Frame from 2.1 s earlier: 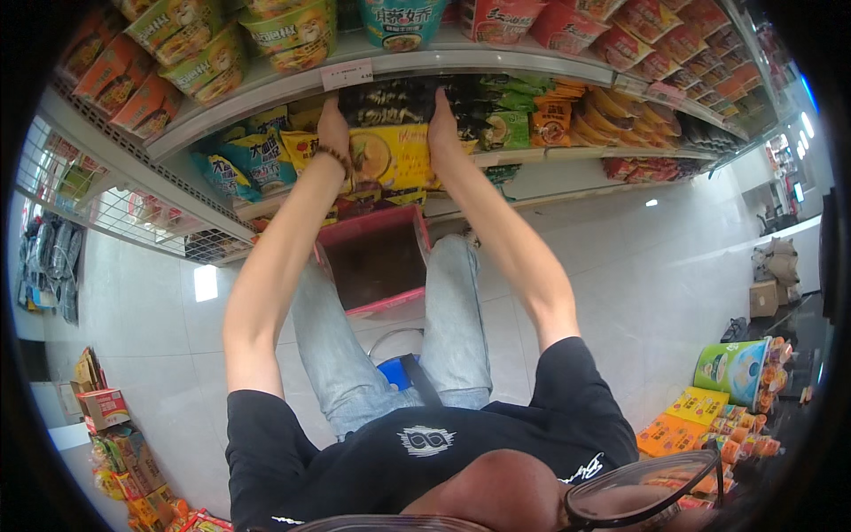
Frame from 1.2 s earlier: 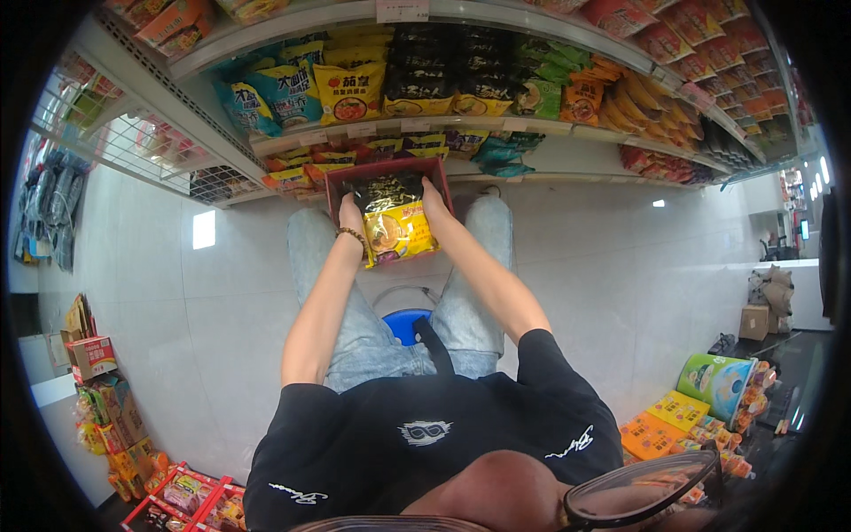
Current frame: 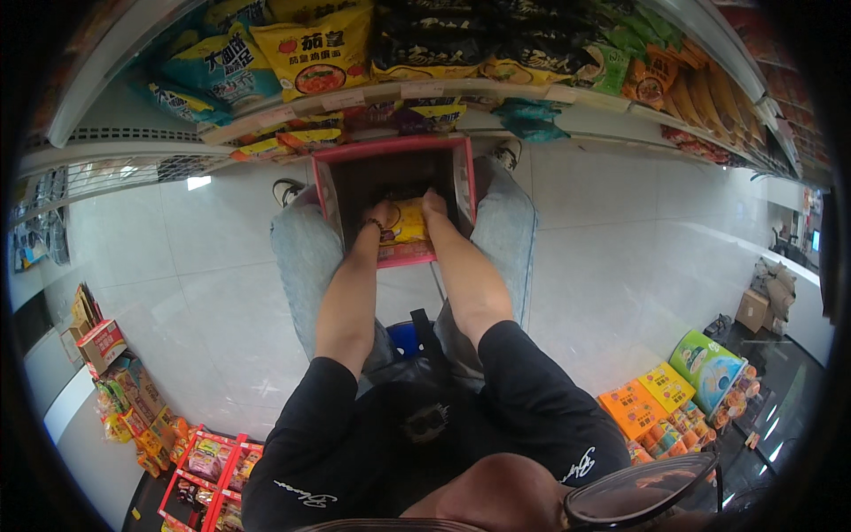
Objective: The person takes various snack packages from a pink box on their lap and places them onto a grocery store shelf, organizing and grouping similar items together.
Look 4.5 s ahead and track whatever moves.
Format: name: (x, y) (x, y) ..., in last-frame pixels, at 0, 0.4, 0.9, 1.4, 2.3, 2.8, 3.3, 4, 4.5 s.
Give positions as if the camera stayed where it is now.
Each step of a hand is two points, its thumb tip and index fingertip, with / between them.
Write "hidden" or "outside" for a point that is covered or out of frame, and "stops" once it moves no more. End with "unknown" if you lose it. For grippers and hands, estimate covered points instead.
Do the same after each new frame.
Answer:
black and yellow noodle packet: hidden hidden hidden hidden hidden outside (487, 176) (405, 209) (412, 209)
left hand: (380, 200)/(382, 210) (400, 201)/(398, 203) (375, 179)/(375, 169) (337, 97)/(340, 74) outside outside (453, 212)/(482, 126) (395, 229)/(393, 176) (420, 238)/(413, 205)
right hand: (426, 186)/(426, 198) (411, 196)/(417, 192) (381, 167)/(375, 170) (418, 142)/(411, 143) (411, 139)/(399, 148) (437, 122)/(422, 124) (511, 186)/(499, 172) (443, 198)/(467, 189) (448, 187)/(471, 185)

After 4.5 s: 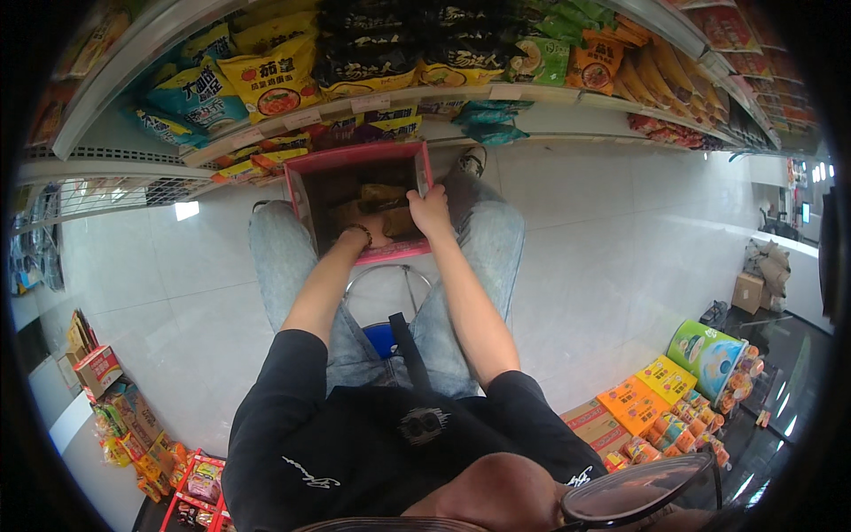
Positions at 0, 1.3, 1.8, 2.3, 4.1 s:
bunch of black and yellow noodle packets: (366, 64) (366, 64) (378, 50) (380, 52) (404, 86)
bunch of black and yellow noodle packets: (463, 56) (463, 56) (456, 51) (451, 51) (478, 84)
left hand: (392, 246)/(384, 217) (387, 89)/(391, 11) (393, 79)/(392, 6) (382, 86)/(399, 12) (393, 92)/(425, 29)
right hand: (409, 193)/(433, 191) (433, 118)/(447, 87) (442, 76)/(447, 11) (454, 85)/(454, 10) (487, 112)/(492, 37)

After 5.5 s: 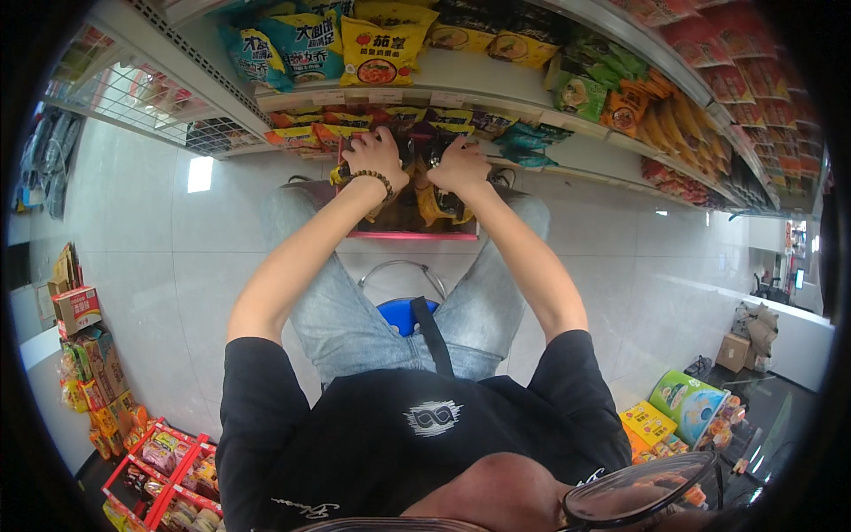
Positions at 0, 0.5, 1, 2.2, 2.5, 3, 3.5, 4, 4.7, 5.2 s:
bunch of black and yellow noodle packets: (372, 162) (382, 182) (385, 194) stops
bunch of black and yellow noodle packets: (441, 180) (434, 187) (423, 192) (433, 194) stops
bunch of black and yellow noodle packets: (461, 27) (461, 27) (461, 27) (461, 27) (461, 27) (455, 30) (457, 31) (452, 30) (472, 17) (477, 15)
left hand: (396, 171)/(376, 131) (397, 182)/(358, 160) (403, 199)/(365, 179) (350, 171)/(339, 153) (350, 187)/(334, 174) (350, 165)/(340, 171) stops
right hand: (433, 176)/(468, 141) (423, 184)/(470, 163) (415, 202)/(451, 179) (446, 161)/(447, 146) (471, 113)/(488, 79) (451, 44)/(461, 10) (466, 44)/(471, 5) (454, 40)/(460, 21) (469, 25)/(477, 3) (492, 26)/outside

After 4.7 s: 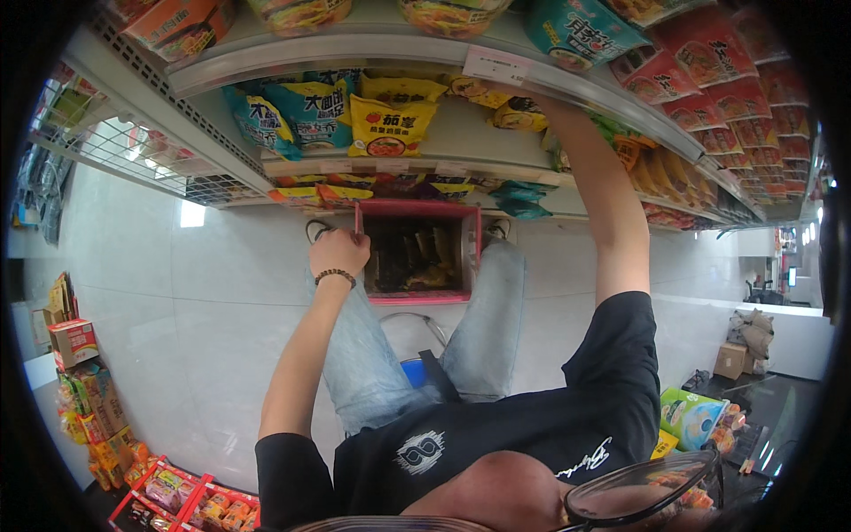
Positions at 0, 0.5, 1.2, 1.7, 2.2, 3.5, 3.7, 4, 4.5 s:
bunch of black and yellow noodle packets: (481, 90) (490, 95) (447, 221) (399, 252) stops
bunch of black and yellow noodle packets: (520, 117) (520, 117) (520, 117) (520, 117) (520, 117) (518, 111) (519, 111) (518, 111) (503, 127)
right hand: (476, 94)/(482, 68) (500, 98)/(511, 65) (479, 247)/(483, 187) (399, 244)/(416, 232) (405, 231)/(423, 224) (513, 125)/(520, 79) (514, 125)/(520, 76) (513, 125)/(523, 72) (503, 148)/(532, 99)

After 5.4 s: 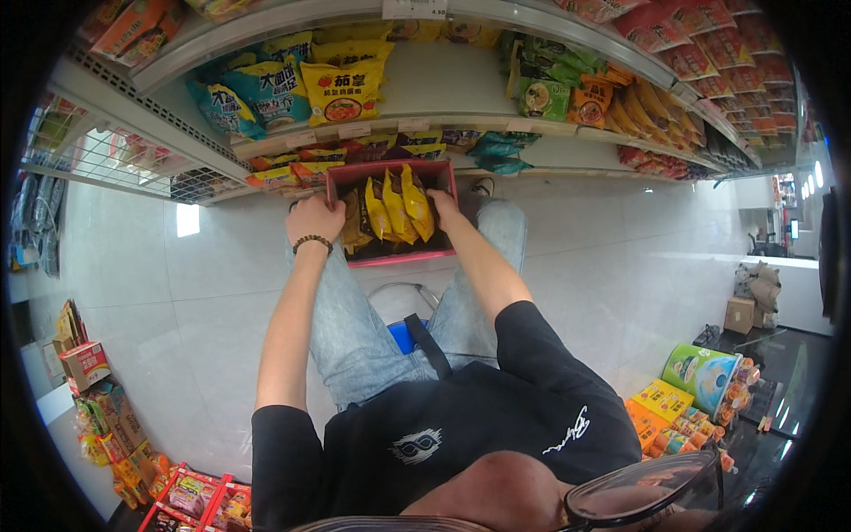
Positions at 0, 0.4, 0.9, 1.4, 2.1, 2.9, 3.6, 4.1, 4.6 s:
black and yellow noodle packet: hidden hidden hidden (360, 221) (360, 221) (368, 215) (428, 55) (419, 48) (423, 48)
right hand: (426, 192)/(420, 195) (420, 197)/(427, 189) (377, 219)/(386, 189) (398, 226)/(395, 206) (377, 227)/(385, 210) (386, 208)/(389, 205) (453, 41)/(458, 36) (439, 22)/(446, 15) (438, 25)/(450, 19)

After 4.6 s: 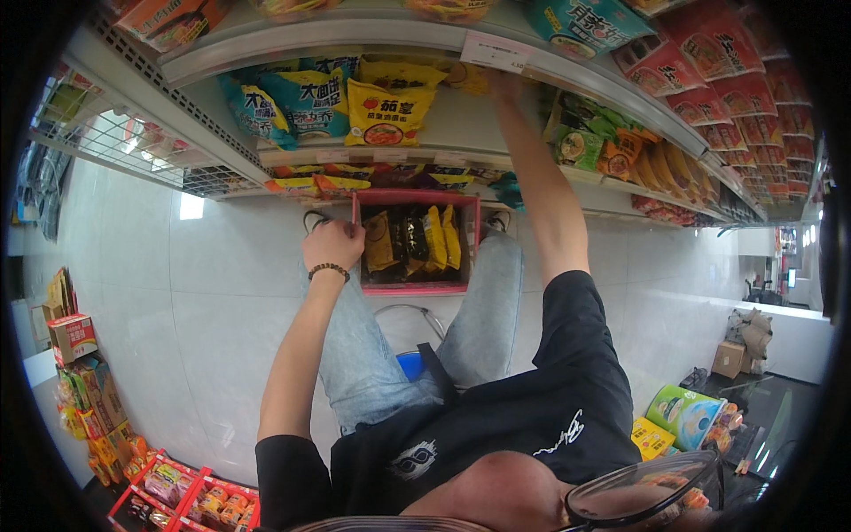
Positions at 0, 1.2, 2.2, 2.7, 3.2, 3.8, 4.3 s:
black and yellow noodle packet: (379, 241) (379, 241) (403, 234) (498, 120) (514, 94) (517, 90) (516, 87)
right hand: (486, 55)/(497, 50) (435, 187)/(437, 187) (424, 237)/(427, 229) (534, 130)/(539, 129) (540, 96)/(541, 98) (525, 70)/(534, 60) (520, 109)/(533, 83)

